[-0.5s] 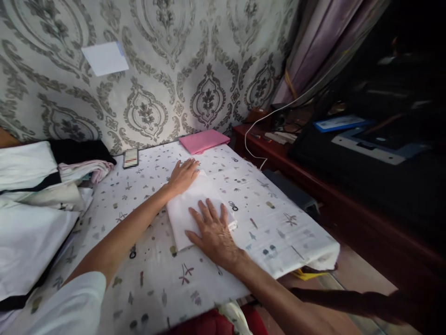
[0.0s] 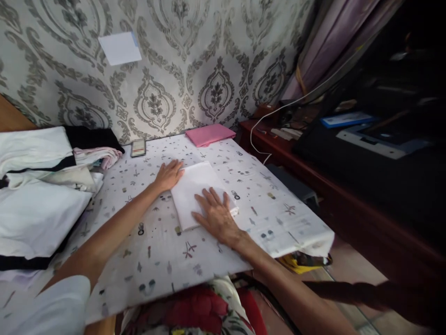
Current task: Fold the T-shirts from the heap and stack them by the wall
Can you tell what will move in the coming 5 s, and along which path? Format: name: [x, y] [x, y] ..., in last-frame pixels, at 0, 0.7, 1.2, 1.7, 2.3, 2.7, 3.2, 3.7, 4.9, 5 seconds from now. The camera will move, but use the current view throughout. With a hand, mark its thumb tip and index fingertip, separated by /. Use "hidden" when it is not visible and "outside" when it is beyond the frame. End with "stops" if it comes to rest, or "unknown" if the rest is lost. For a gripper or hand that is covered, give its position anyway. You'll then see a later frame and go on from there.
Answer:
folded white T-shirt: [200, 193] [200, 200] [199, 201] [191, 190] [212, 126] [211, 134] stops
white T-shirt with black trim: [38, 217] [38, 217] [38, 217] [38, 217] [38, 217] [38, 217] [38, 217] [38, 217] [2, 217] [7, 222]
left hand: [183, 171]/[183, 164] [177, 210]/[171, 199] [180, 207]/[179, 195] [175, 193]/[172, 187] [200, 130]/[195, 126] [199, 140]/[193, 135] [171, 176]/[174, 171] [127, 187]/[132, 185] outside outside
right hand: [196, 211]/[196, 196] [210, 180]/[203, 173] [195, 173]/[197, 169] [208, 172]/[209, 170] [230, 123]/[229, 121] [228, 132]/[229, 129] [193, 166]/[190, 163] [169, 194]/[163, 190] stops

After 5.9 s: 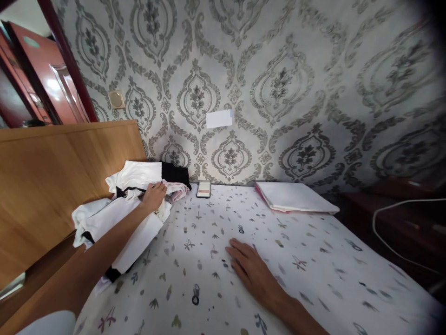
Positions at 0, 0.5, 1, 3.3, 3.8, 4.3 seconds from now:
pink printed T-shirt: hidden hidden hidden hidden [134, 189] [151, 231]
plain white garment: hidden hidden hidden [123, 195] [81, 188] [174, 308]
left hand: [162, 193]/[168, 192] [155, 185]/[159, 188] [155, 183]/[156, 185] [95, 173]/[97, 172] [51, 149]/[44, 147] [206, 305]/[220, 307]
right hand: [233, 261]/[224, 250] [235, 262]/[226, 251] [233, 256]/[225, 246] [165, 185]/[165, 174] [157, 187]/[158, 170] [177, 193]/[172, 197]

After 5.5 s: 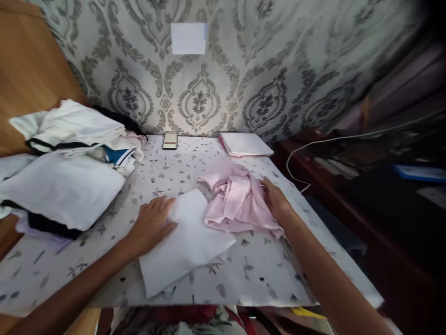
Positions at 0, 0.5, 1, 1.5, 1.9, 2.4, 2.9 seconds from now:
pink printed T-shirt: [236, 200] [231, 198] [233, 247] [243, 256] [202, 200] [202, 207] [201, 201]
plain white garment: [185, 240] [144, 198] [95, 147] stops
right hand: [260, 175]/[251, 177] [261, 198]/[253, 188] [238, 278]/[232, 260] [277, 278]/[260, 255] [293, 178]/[285, 169] [271, 227]/[265, 226] [270, 131]/[275, 132]

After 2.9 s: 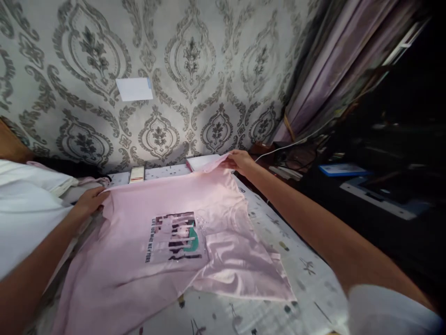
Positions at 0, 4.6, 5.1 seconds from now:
pink printed T-shirt: [171, 242] [184, 232] [185, 231]
left hand: [111, 192]/[108, 198] [112, 201]/[108, 196] [119, 194]/[116, 191]
right hand: [222, 156]/[226, 156] [277, 257]/[275, 256] [278, 256]/[276, 256]

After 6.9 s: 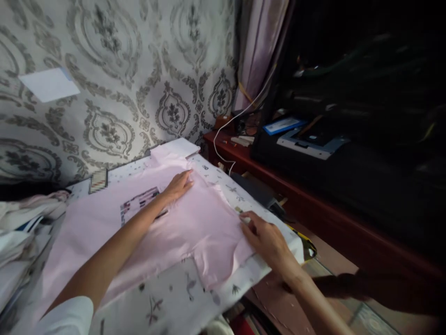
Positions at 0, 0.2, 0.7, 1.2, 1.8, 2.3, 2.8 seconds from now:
pink printed T-shirt: [150, 219] [150, 219] [150, 219] [150, 217] [142, 224] [140, 224] [134, 229]
left hand: [192, 181]/[193, 169] [193, 209]/[196, 196] [167, 299]/[182, 278] [35, 321]/[39, 319] outside outside unknown
right hand: [241, 222]/[237, 216] [239, 235]/[233, 221] [248, 266]/[245, 265] [195, 270]/[198, 262] [193, 257]/[187, 258] [187, 254]/[183, 261] [162, 241]/[165, 247]

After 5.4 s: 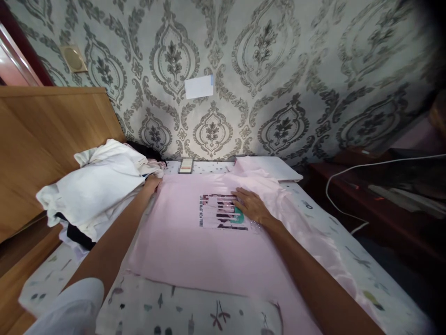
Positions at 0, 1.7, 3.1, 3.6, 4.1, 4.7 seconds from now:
pink printed T-shirt: [220, 225] [230, 222] [225, 228] [223, 224] [223, 222] [224, 239]
left hand: [166, 176]/[163, 176] [149, 233]/[150, 223] [166, 196]/[164, 190] [174, 179]/[174, 179] [172, 174]/[172, 175] [162, 193]/[164, 194]
right hand: [234, 200]/[232, 193] [167, 175]/[167, 177] [155, 267]/[147, 269] [252, 155]/[254, 157] [257, 152]/[257, 152] [292, 226]/[294, 224]

